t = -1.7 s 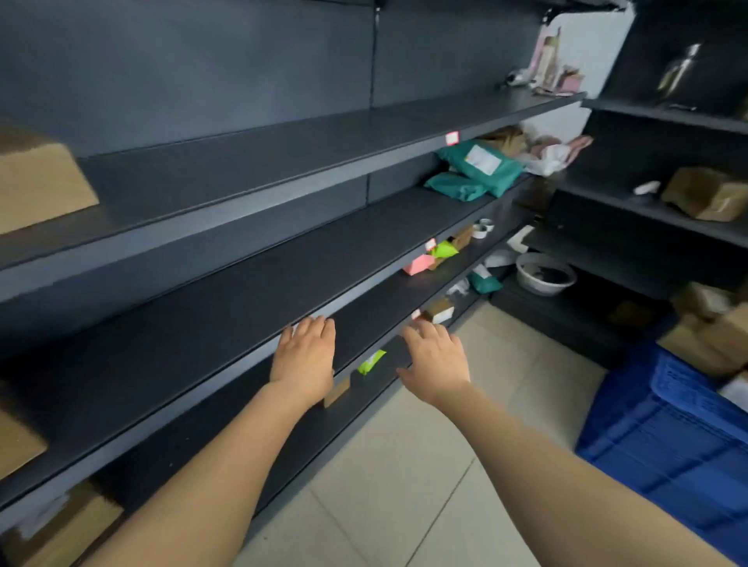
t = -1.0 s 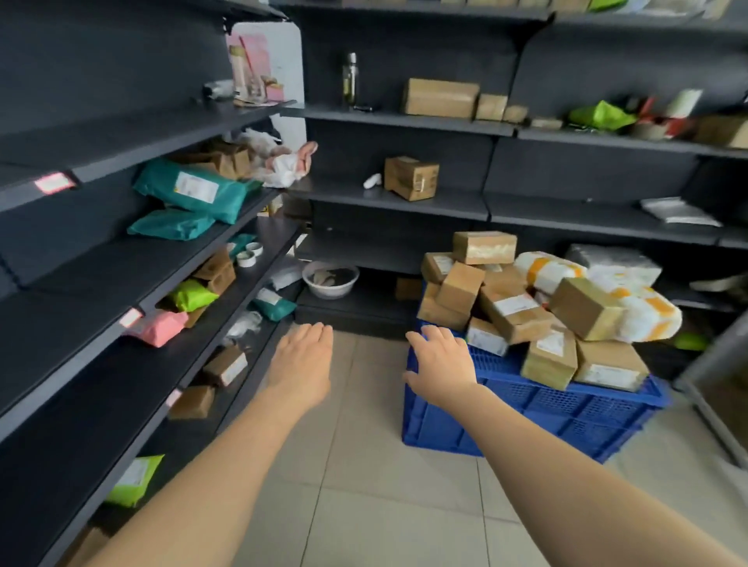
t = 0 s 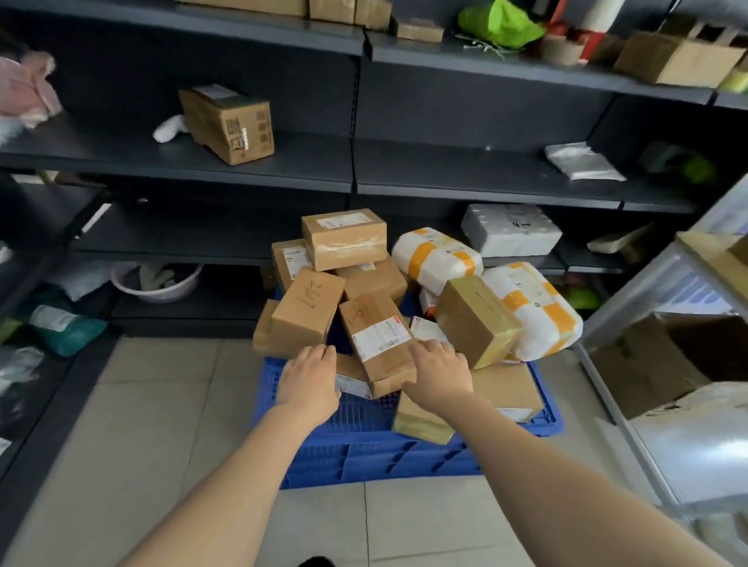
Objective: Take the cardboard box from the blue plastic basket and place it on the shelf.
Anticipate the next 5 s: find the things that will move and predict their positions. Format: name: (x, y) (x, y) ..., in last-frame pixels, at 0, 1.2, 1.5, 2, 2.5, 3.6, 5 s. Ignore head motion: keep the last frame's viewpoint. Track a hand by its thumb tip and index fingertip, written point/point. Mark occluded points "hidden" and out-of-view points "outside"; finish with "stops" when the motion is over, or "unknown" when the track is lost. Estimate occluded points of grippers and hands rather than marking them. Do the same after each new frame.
cardboard box marked 1-6: (380, 341) (395, 321) (364, 315) outside hidden hidden hidden
left hand: (340, 383)/(331, 336) (405, 356)/(382, 337) (386, 364)/(351, 349) outside unknown
right hand: (404, 381)/(411, 348) (420, 336)/(420, 313) (412, 324)/(394, 295) outside/(10, 547) unknown

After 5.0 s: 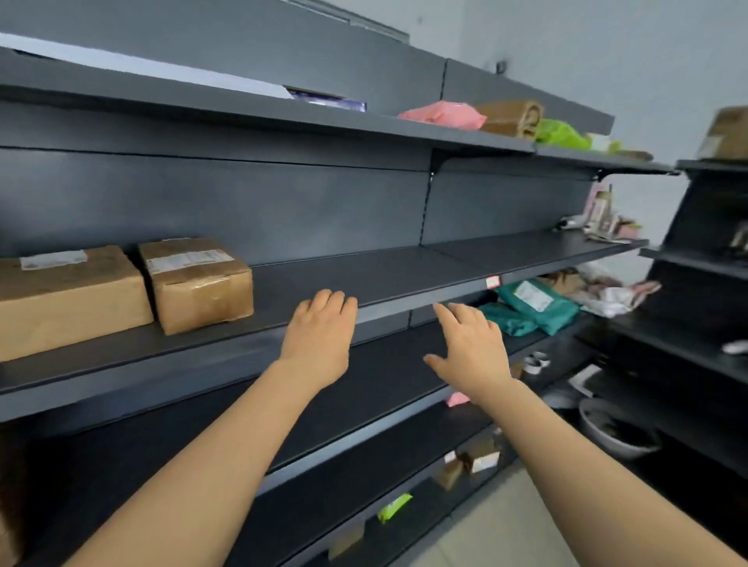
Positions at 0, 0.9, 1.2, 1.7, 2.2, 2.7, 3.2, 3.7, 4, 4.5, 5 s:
left hand: (341, 342)/(351, 297) outside outside outside outside outside outside outside outside outside outside
right hand: (422, 351)/(437, 299) outside outside outside outside outside outside outside outside outside outside

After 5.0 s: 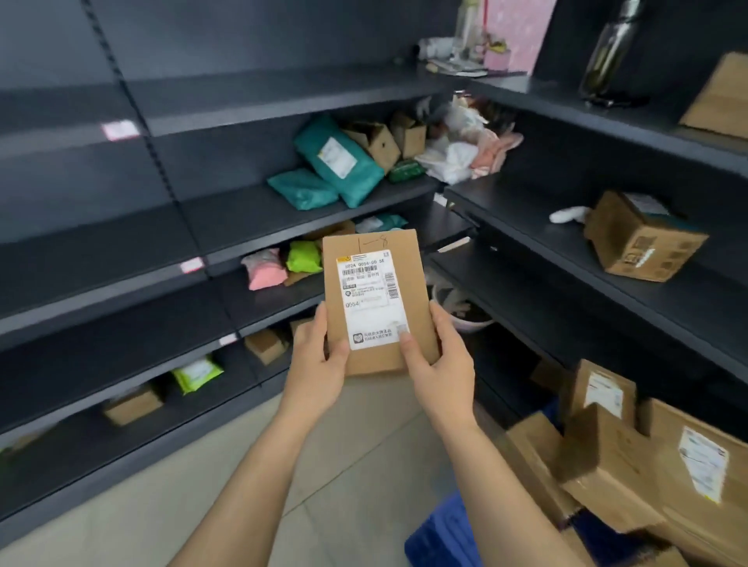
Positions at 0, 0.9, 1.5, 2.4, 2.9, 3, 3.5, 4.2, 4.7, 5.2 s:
cardboard box marked 1-8 with yellow-cornered label: (379, 302) outside outside outside outside outside outside outside hidden hidden
left hand: (345, 335)/(333, 290) outside outside outside outside outside outside outside (190, 468)/(209, 404) (443, 452)/(466, 394)
right hand: (403, 334)/(432, 299) (22, 419)/(45, 377) outside outside outside outside outside (39, 475)/(64, 430) (272, 518)/(294, 480) (510, 518)/(545, 489)

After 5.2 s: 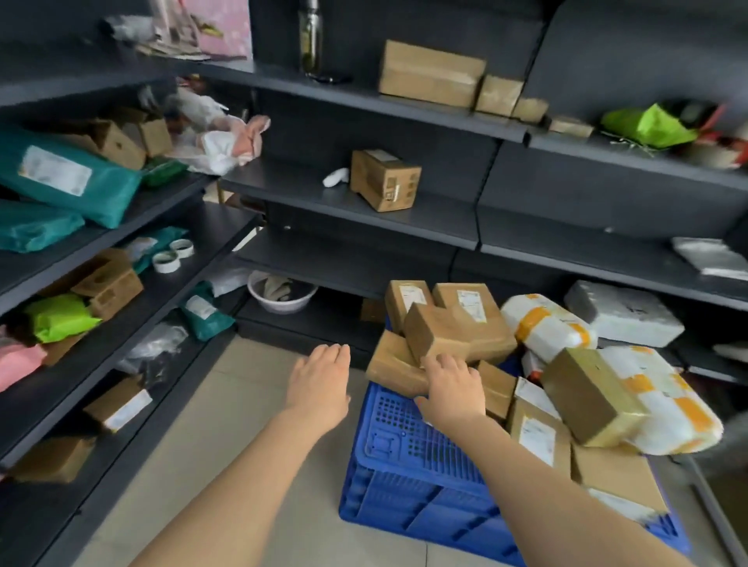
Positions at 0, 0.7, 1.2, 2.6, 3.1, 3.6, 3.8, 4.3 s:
large cardboard box with torn label marked 1-7: (473, 319) (473, 319) (471, 315) (484, 318) (498, 300) (480, 274) (458, 271) (351, 279)
left hand: (352, 385)/(345, 332) (450, 322)/(443, 295) (467, 305)/(455, 290) (467, 318)/(452, 305) (475, 298)/(463, 284) (452, 281)/(442, 269) (431, 283)/(412, 262) (311, 326)/(249, 299)
right hand: (414, 393)/(422, 361) (480, 334)/(485, 318) (493, 328)/(502, 319) (514, 321)/(522, 309) (528, 302)/(537, 291) (515, 277)/(523, 260) (495, 274)/(501, 253) (394, 271)/(391, 229)

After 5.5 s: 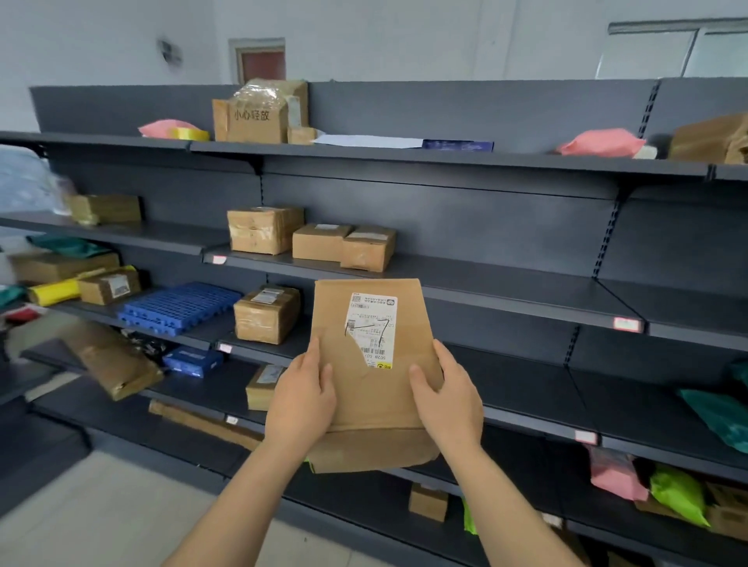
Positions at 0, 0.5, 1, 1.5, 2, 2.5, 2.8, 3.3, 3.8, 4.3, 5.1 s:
large cardboard box with torn label marked 1-7: (372, 372) (325, 367) (322, 344) (322, 334) (320, 329) stops
left hand: (328, 357)/(311, 320) (294, 337)/(285, 320) (295, 316)/(291, 305) (314, 326)/(301, 308) (307, 329)/(302, 305) (311, 337)/(317, 316) (339, 364)/(354, 340) (460, 495)/(491, 465) outside outside unknown
right hand: (416, 360)/(438, 334) (349, 340)/(362, 328) (337, 319)/(351, 313) (328, 319)/(343, 310) (323, 329)/(334, 310) (340, 346)/(354, 325) (365, 383)/(387, 362) (504, 560)/(541, 541) outside unknown

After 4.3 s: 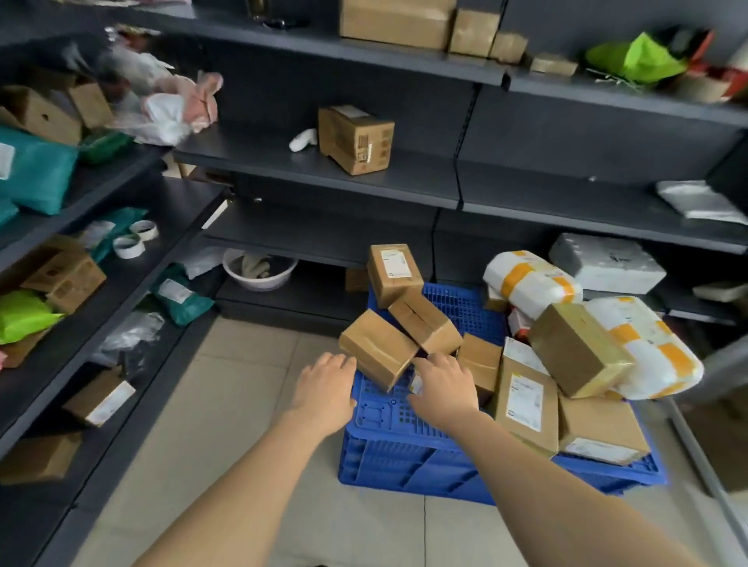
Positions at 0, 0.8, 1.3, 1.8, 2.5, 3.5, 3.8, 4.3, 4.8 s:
small cardboard box marked 2617 and 1-8: (425, 323) (425, 323) (419, 315) (443, 308) (440, 311) (435, 295) (384, 291) (15, 444) hidden
left hand: (359, 392)/(354, 348) (427, 357)/(414, 336) (391, 351)/(374, 334) (389, 358)/(378, 335) (418, 329)/(413, 311) (430, 310)/(420, 294) (379, 313)/(355, 302) outside unknown
right hand: (409, 389)/(414, 360) (444, 355)/(455, 328) (420, 350)/(426, 329) (451, 308)/(460, 308) (438, 317)/(455, 312) (467, 296)/(465, 285) (424, 283)/(417, 267) (111, 372)/(86, 348) unknown

